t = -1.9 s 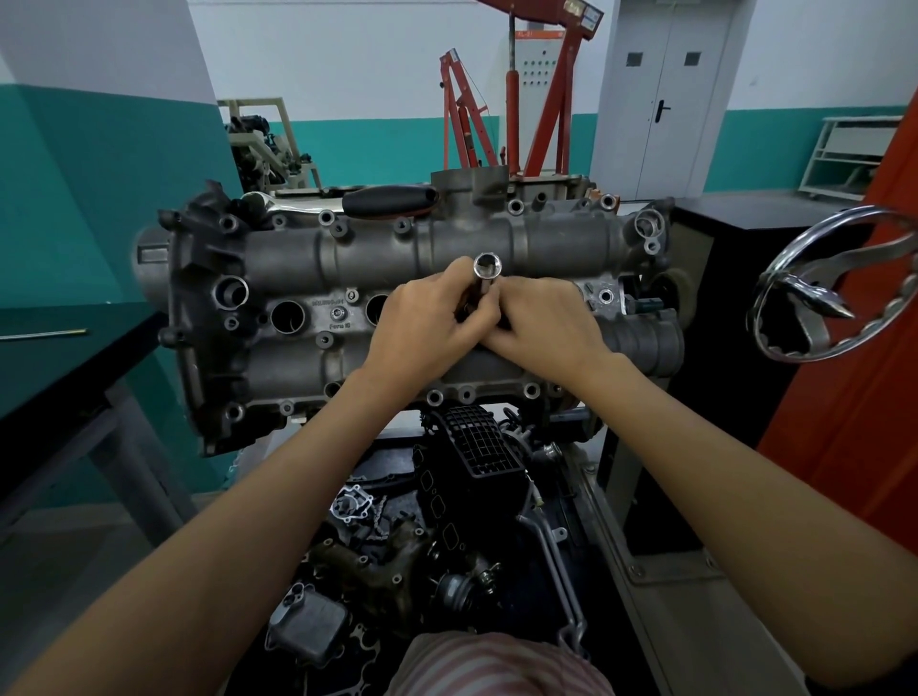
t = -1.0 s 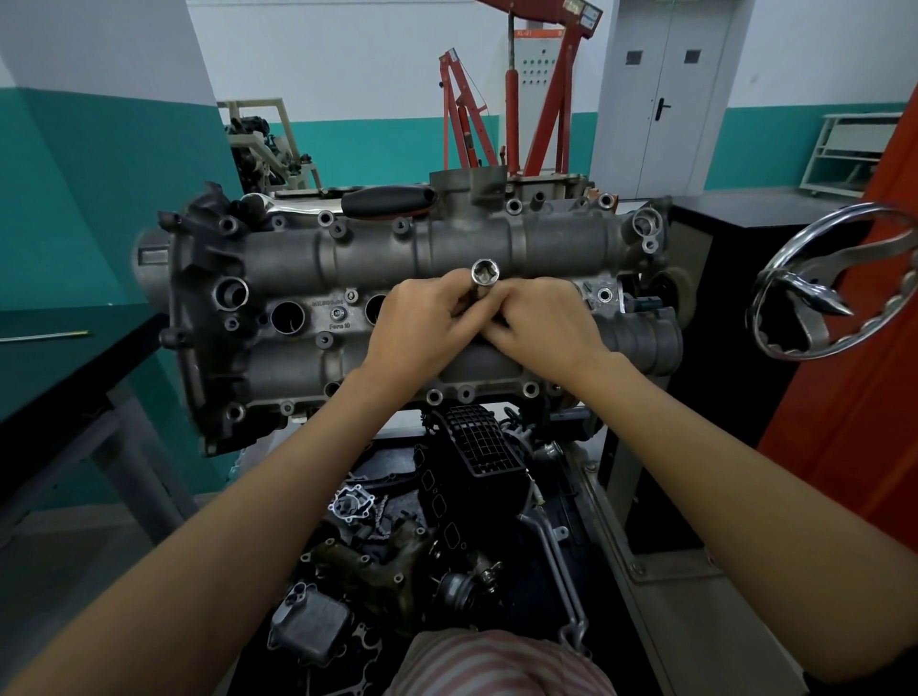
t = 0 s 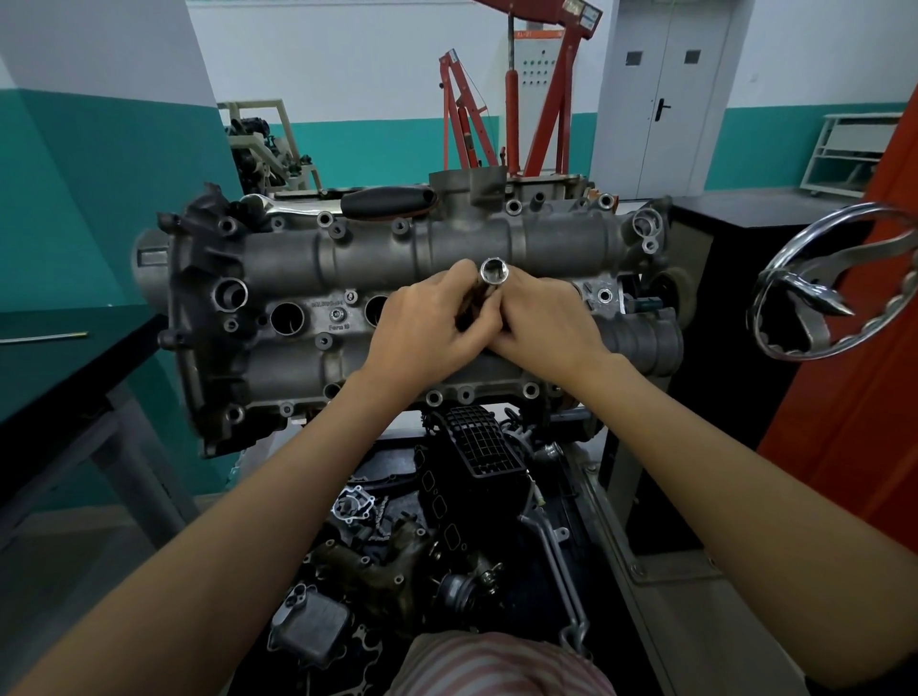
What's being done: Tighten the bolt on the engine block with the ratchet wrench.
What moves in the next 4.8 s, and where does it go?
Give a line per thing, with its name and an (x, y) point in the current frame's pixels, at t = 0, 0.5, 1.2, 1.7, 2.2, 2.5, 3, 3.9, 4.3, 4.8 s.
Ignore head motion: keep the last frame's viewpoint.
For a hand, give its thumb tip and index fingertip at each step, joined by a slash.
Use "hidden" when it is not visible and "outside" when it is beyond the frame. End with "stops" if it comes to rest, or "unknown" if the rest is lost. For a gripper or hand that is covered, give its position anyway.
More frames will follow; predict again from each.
left hand: (494, 290)/(467, 298) (500, 286)/(468, 303) (500, 286)/(458, 314) (492, 281)/(462, 307) (490, 282)/(463, 295) (491, 282)/(466, 303) (485, 282)/(461, 302) (488, 280)/(464, 297) (495, 281)/(456, 315) (488, 281)/(464, 301)
right hand: (471, 307)/(488, 292) (472, 306)/(501, 313) (477, 309)/(500, 313) (465, 302)/(485, 289) (467, 300)/(484, 287) (461, 307)/(483, 286) (465, 299)/(483, 284) (463, 303)/(483, 285) (469, 304)/(491, 302) (462, 304)/(481, 285)

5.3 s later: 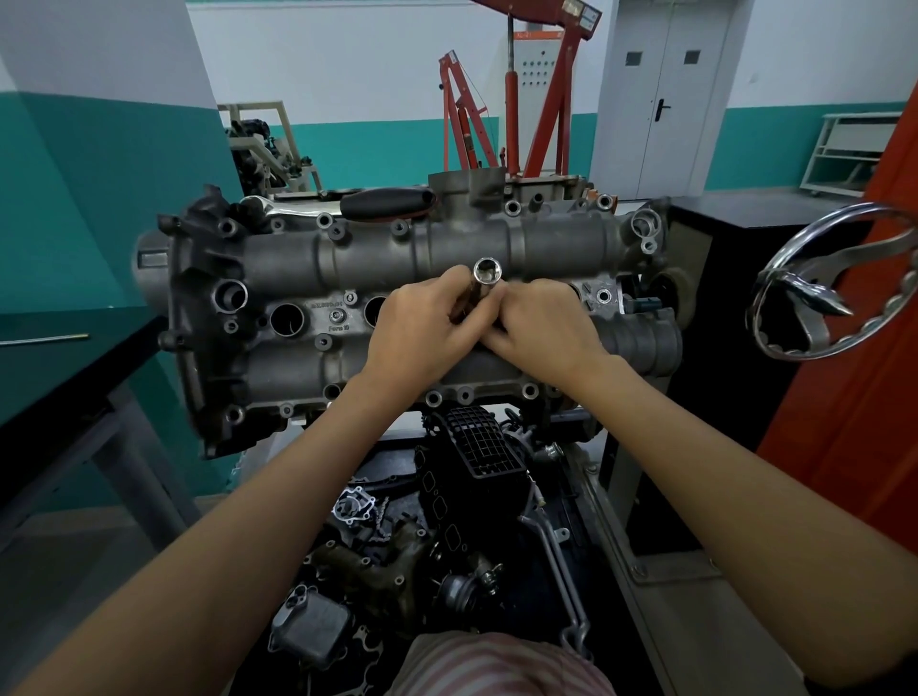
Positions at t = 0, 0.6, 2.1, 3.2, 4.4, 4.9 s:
right hand: (469, 310)/(500, 313) (466, 309)/(494, 311) (461, 306)/(480, 287) stops

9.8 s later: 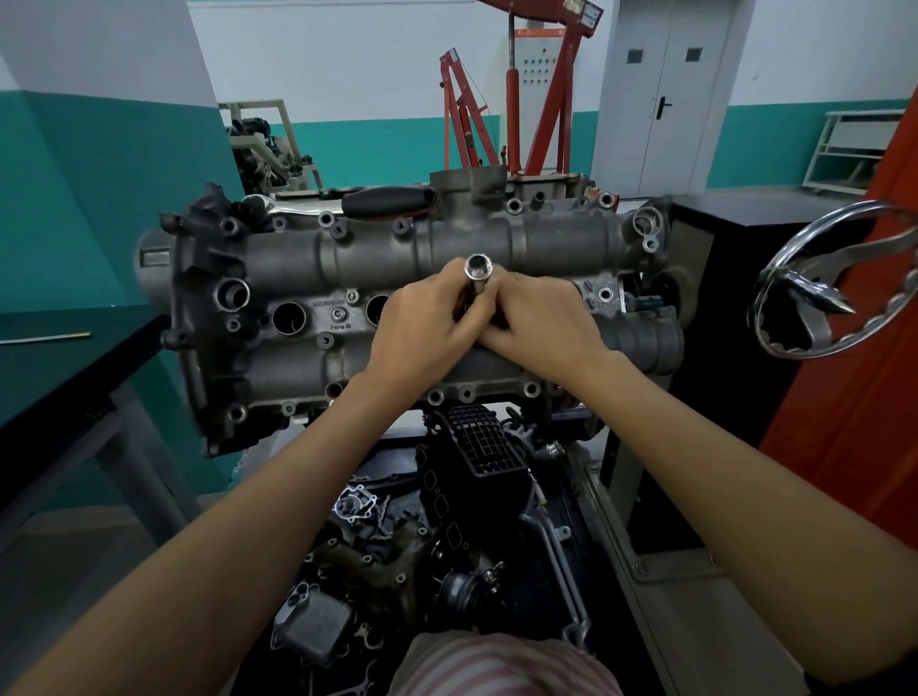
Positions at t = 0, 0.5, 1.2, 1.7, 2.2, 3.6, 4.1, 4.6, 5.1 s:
chrome socket extension bar: (478, 271) (480, 280) (491, 267) (501, 274) (490, 279) (491, 283) (487, 273) stops
left hand: (493, 281)/(467, 301) (491, 283)/(460, 299) (494, 287)/(470, 294) (507, 290)/(466, 299) (488, 304)/(493, 284) (491, 292)/(462, 332) (494, 285)/(471, 299) (498, 289)/(466, 309) (505, 286)/(470, 321)
right hand: (460, 305)/(483, 292) (465, 308)/(488, 287) (476, 307)/(493, 307) (479, 300)/(500, 323) (467, 307)/(482, 307) (486, 306)/(493, 318) (480, 306)/(490, 313) (485, 311)/(503, 319) (486, 304)/(498, 323)

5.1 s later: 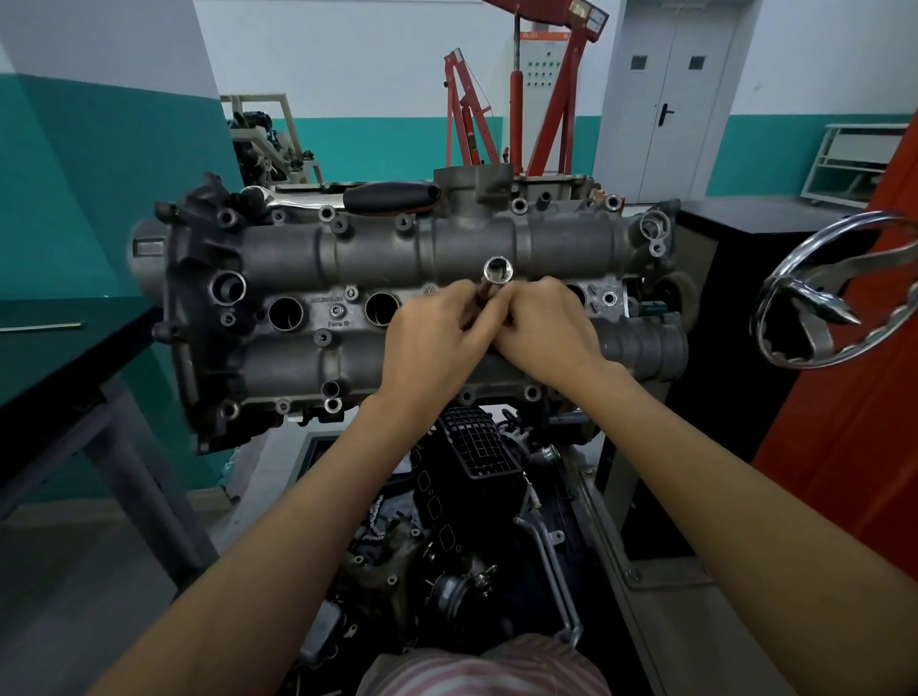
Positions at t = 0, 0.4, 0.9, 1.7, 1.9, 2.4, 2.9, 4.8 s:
chrome socket extension bar: (496, 274) (487, 271) (479, 272) (487, 278) (493, 262) (493, 271) (492, 281) (479, 267)
left hand: (509, 286)/(471, 321) (490, 290)/(464, 323) (489, 286)/(471, 304) (497, 283)/(461, 323) (491, 295)/(471, 293) (515, 229)/(535, 200) (476, 205)/(507, 201) (448, 316)/(491, 292)
right hand: (488, 304)/(499, 324) (478, 309)/(491, 314) (477, 301)/(490, 291) (475, 302)/(494, 317) (474, 297)/(490, 293) unknown

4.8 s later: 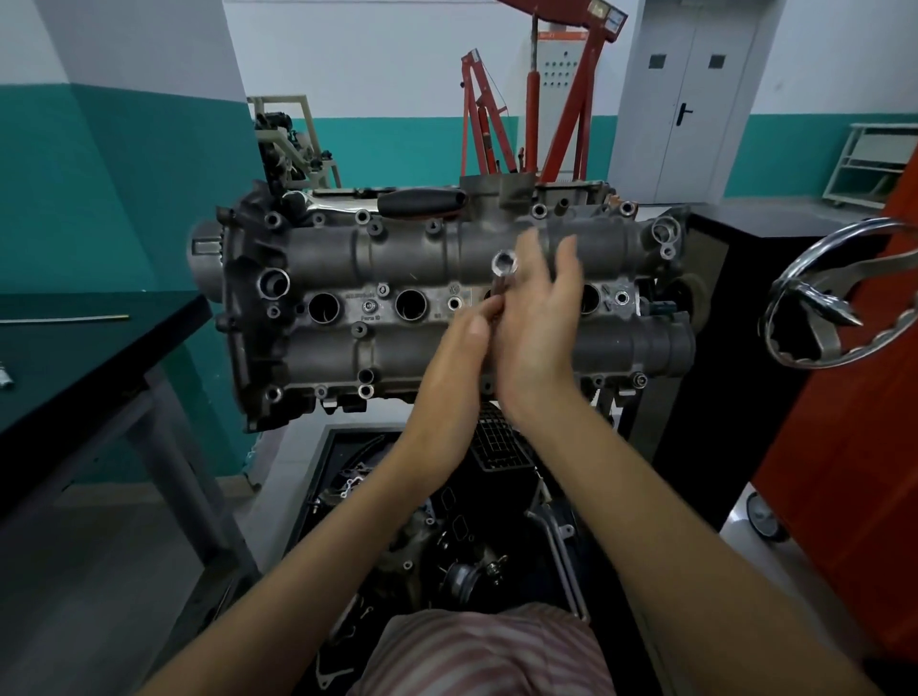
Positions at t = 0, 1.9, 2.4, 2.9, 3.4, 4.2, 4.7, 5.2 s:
chrome socket extension bar: (502, 268) (514, 285) (512, 269) (517, 278) (508, 285) (513, 273) (517, 281) (512, 272)
left hand: (475, 312)/(513, 291) (527, 310)/(512, 249) (537, 279)/(489, 281) (524, 282)/(500, 277) (530, 284)/(497, 296) (516, 289)/(497, 297) (524, 287)/(495, 304) (526, 283)/(476, 315)
right hand: (553, 240)/(507, 224) (577, 247)/(542, 237) (494, 291)/(507, 282) (501, 306)/(508, 296) (495, 304)/(504, 311) (492, 302)/(512, 305) (495, 302)/(504, 304) (495, 301)/(512, 312)

